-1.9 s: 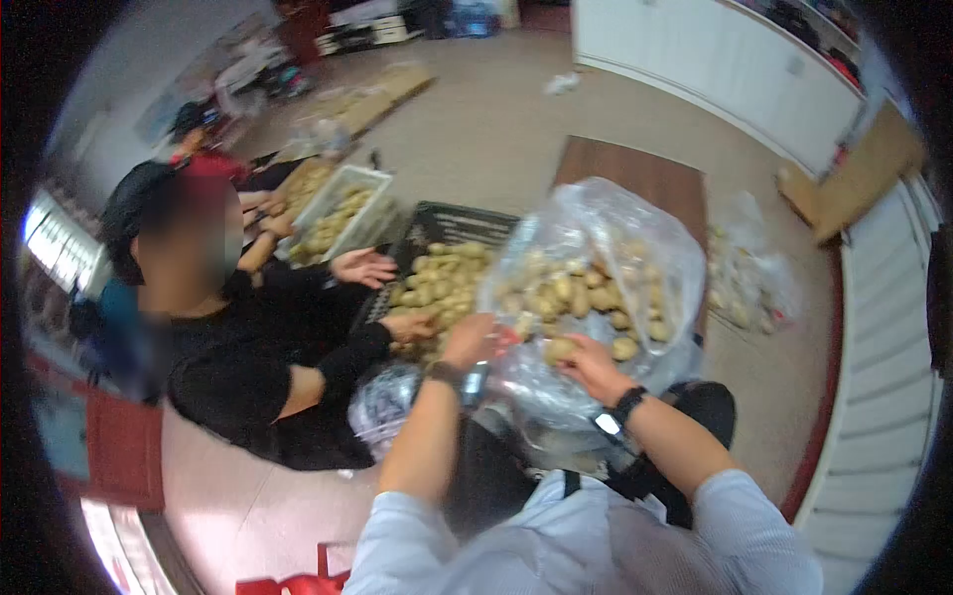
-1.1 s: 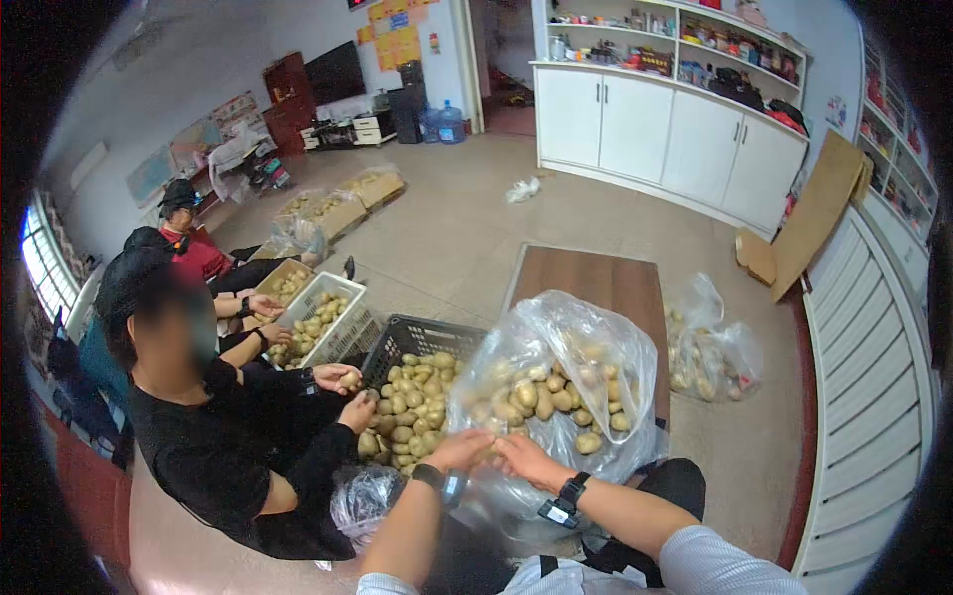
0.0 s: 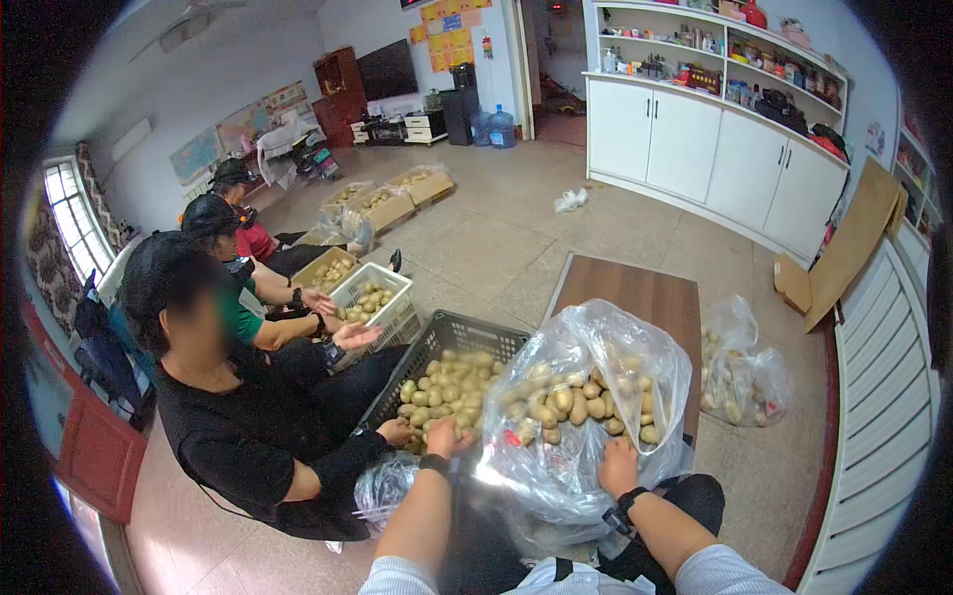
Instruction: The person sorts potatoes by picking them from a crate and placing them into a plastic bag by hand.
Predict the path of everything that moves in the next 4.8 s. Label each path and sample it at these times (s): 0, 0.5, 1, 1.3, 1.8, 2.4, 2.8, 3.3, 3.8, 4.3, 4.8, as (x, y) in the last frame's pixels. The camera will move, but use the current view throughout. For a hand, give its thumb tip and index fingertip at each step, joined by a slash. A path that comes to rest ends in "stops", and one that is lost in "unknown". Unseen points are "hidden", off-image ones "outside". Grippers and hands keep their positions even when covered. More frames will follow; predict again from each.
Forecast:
yellow potato: hidden hidden hidden hidden (597, 461) (569, 455) (552, 448) (531, 444) (518, 447) (492, 428) (458, 426)
left hand: (458, 423)/(458, 422) (461, 430)/(447, 428) (453, 427)/(437, 419) (456, 425)/(443, 421) (455, 420)/(455, 415) (476, 417)/(477, 417) (493, 423)/(492, 422) (507, 423)/(511, 433) (518, 429)/(525, 440) (499, 445)/(495, 422) (450, 417)/(455, 414)
right hand: (606, 461)/(606, 447) (605, 464)/(602, 454) (605, 464)/(603, 460) (605, 468)/(603, 459) (597, 465)/(597, 453) (563, 456)/(565, 452) (546, 456)/(547, 451) (531, 454)/(530, 444) (519, 448)/(518, 446) (545, 461)/(546, 456) (615, 429)/(621, 415)

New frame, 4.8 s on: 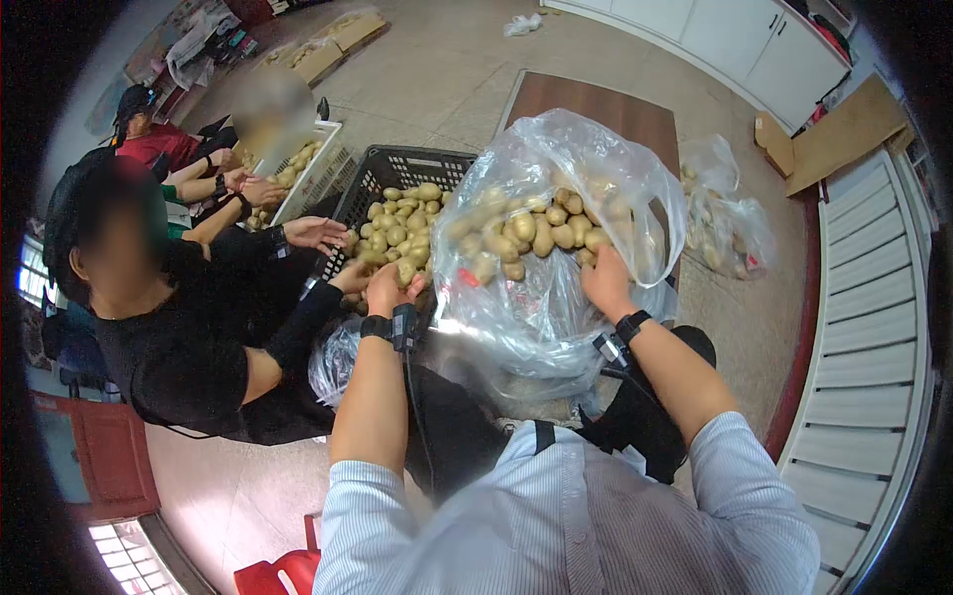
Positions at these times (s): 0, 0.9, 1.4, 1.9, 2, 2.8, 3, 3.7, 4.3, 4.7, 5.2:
yellow potato: (405, 274) (384, 280) (383, 275) hidden hidden hidden hidden hidden hidden hidden hidden
yellow potato: hidden hidden hidden hidden hidden (612, 224) (611, 231) (592, 263) (558, 302) (541, 296) (494, 288)
left hand: (393, 265)/(400, 260) (400, 289)/(387, 292) (402, 287)/(389, 287) (399, 287)/(391, 288) (399, 289)/(390, 289) (412, 283)/(395, 285) (410, 282)/(395, 283) (414, 271)/(409, 274) (407, 267)/(411, 262) (434, 257)/(437, 257) (484, 264)/(490, 281)
right hand: (589, 264)/(595, 248) (614, 226)/(621, 224) (616, 216)/(631, 202) (610, 228)/(627, 212) (609, 229)/(628, 218) (609, 221)/(617, 223) (605, 226)/(619, 222) (583, 268)/(612, 251) (553, 316)/(569, 288) (540, 311)/(546, 280) (492, 297)/(498, 274)

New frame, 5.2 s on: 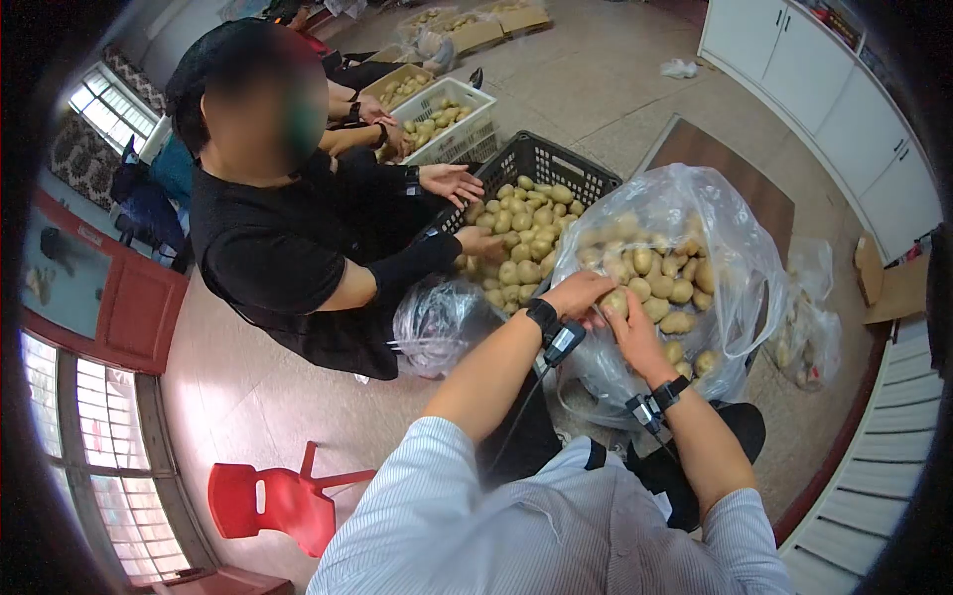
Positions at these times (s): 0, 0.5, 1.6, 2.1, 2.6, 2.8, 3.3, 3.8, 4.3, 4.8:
yellow potato: (614, 303) (594, 283) (512, 260) hidden hidden hidden hidden hidden hidden hidden
yellow potato: hidden hidden hidden hidden hidden (668, 344) (656, 345) (621, 315) (607, 304) (563, 264)
left hand: (615, 279)/(612, 296) (602, 268)/(599, 274) (522, 268)/(503, 263) (518, 270)/(499, 267) (519, 273)/(499, 273) (522, 273)/(501, 273) (544, 254)/(545, 252) (598, 276)/(598, 283) (617, 291)/(613, 297) (569, 271)/(568, 261)
right hand: (611, 311)/(620, 293) (621, 321)/(622, 307) (668, 351)/(676, 334) (661, 357)/(677, 343) (661, 357)/(678, 340) (662, 352)/(675, 332) (661, 332)/(659, 325) (623, 313)/(616, 321) (625, 313)/(621, 322) (658, 363)/(667, 354)

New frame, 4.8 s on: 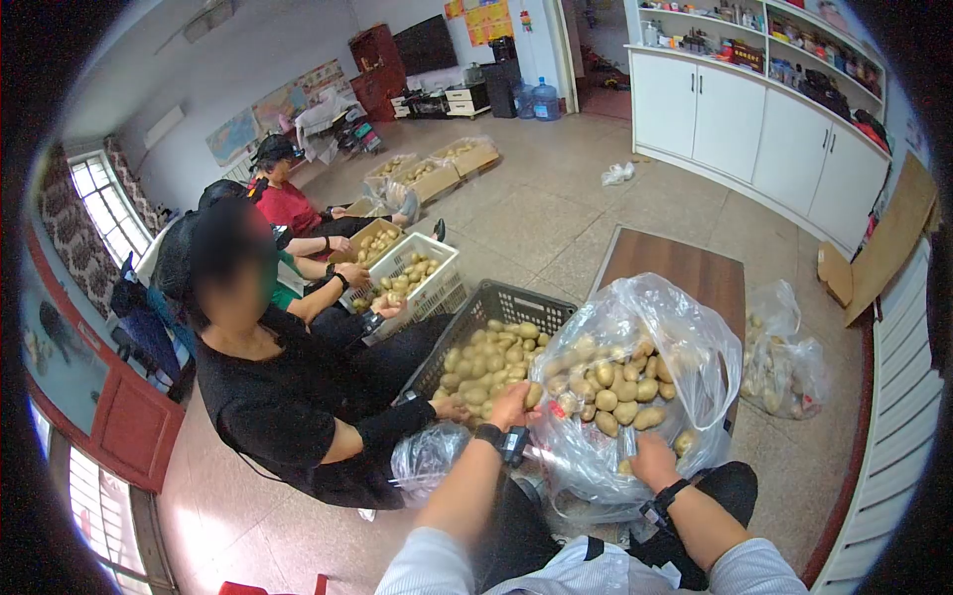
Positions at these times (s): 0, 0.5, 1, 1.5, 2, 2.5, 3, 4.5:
yellow potato: (532, 394) (496, 396) hidden hidden hidden hidden hidden hidden
yellow potato: (625, 467) (624, 467) (627, 459) (629, 451) (627, 446) (607, 435) (581, 413) hidden
left hand: (537, 399)/(536, 391) (512, 402)/(500, 397) (507, 403)/(493, 399) (503, 404)/(488, 406) (503, 402)/(486, 406) (544, 406)/(538, 399) (577, 407)/(584, 403) (509, 401)/(490, 404)
right hand: (634, 456)/(641, 446) (628, 468)/(635, 454) (625, 468)/(630, 460) (625, 457)/(631, 444) (628, 450)/(630, 437) (611, 438)/(609, 432) (587, 418)/(585, 404) (648, 455)/(651, 448)

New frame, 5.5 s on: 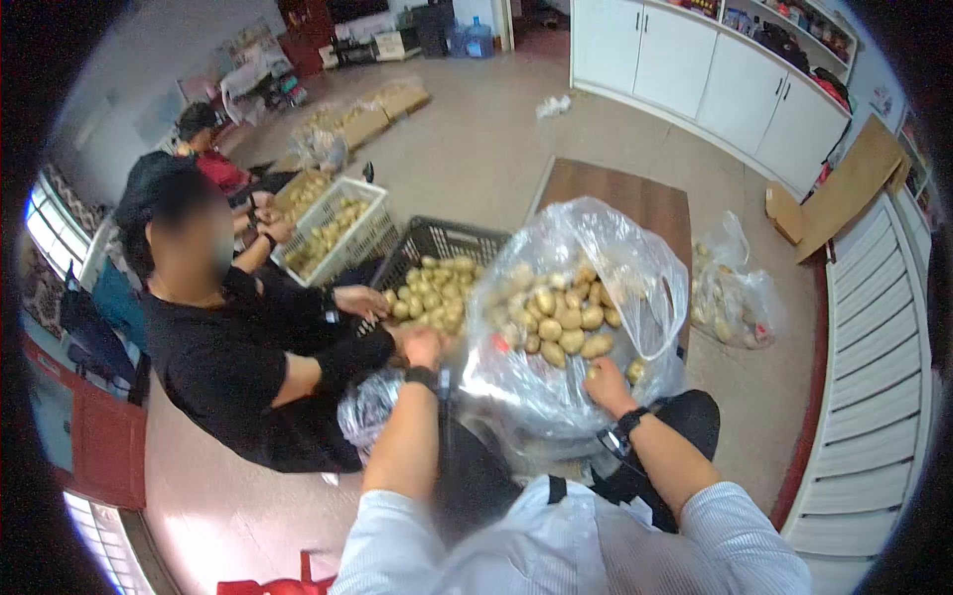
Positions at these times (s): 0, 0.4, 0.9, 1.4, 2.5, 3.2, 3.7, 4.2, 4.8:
yellow potato: (593, 370) (586, 375) (574, 367) (554, 369) (518, 353) (499, 344) (450, 334) (436, 338) hidden
large yellow potato: (636, 370) (636, 370) (636, 370) (636, 370) (636, 370) (636, 370) hidden hidden (608, 374)
left hand: (438, 333)/(432, 339) (443, 326)/(442, 321) (449, 322)/(452, 320) (466, 325)/(467, 324) (504, 331)/(508, 344) (498, 328)/(506, 337) (439, 322)/(446, 325) (429, 329)/(433, 331) (431, 347)/(419, 342)
right hand: (586, 379)/(593, 365) (585, 368)/(578, 363) (570, 376)/(566, 358) (556, 371)/(550, 365) (525, 351)/(523, 359) (551, 362)/(550, 356) (615, 361)/(621, 345) (617, 371)/(631, 358) (606, 391)/(620, 363)

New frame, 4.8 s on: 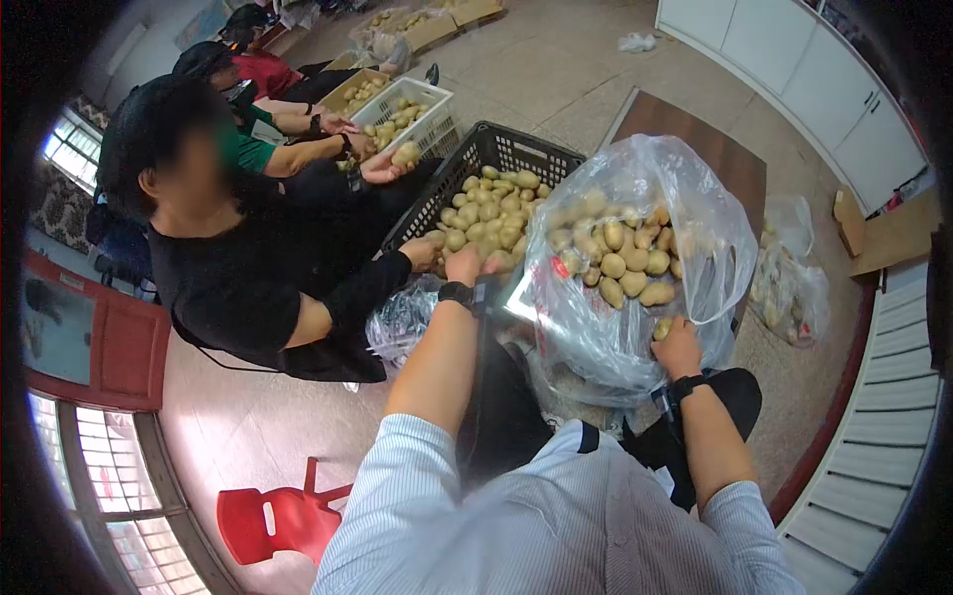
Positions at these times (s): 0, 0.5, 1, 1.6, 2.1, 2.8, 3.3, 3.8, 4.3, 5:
large yellow potato: (663, 327) (649, 331) (639, 323) (619, 303) (602, 302) (548, 262) (512, 255) (502, 254) (484, 252) hidden
yellow potato: hidden hidden hidden hidden hidden hidden hidden hidden (676, 323) (631, 308)
left hand: (483, 261)/(470, 253) (490, 255)/(469, 259) (499, 261)/(486, 260) (567, 258)/(565, 262) (601, 285)/(595, 288) (538, 242)/(540, 249) (497, 235)/(506, 252) (491, 237)/(492, 248) (491, 264)/(473, 259) (549, 247)/(551, 250)
right hand: (659, 345)/(679, 320) (646, 345)/(664, 324) (633, 326)/(642, 320) (616, 314)/(611, 312) (601, 308)/(592, 314) (674, 340)/(675, 333) (660, 362)/(682, 341) (670, 355)/(674, 339) (662, 339)/(662, 329) (625, 322)/(624, 304)

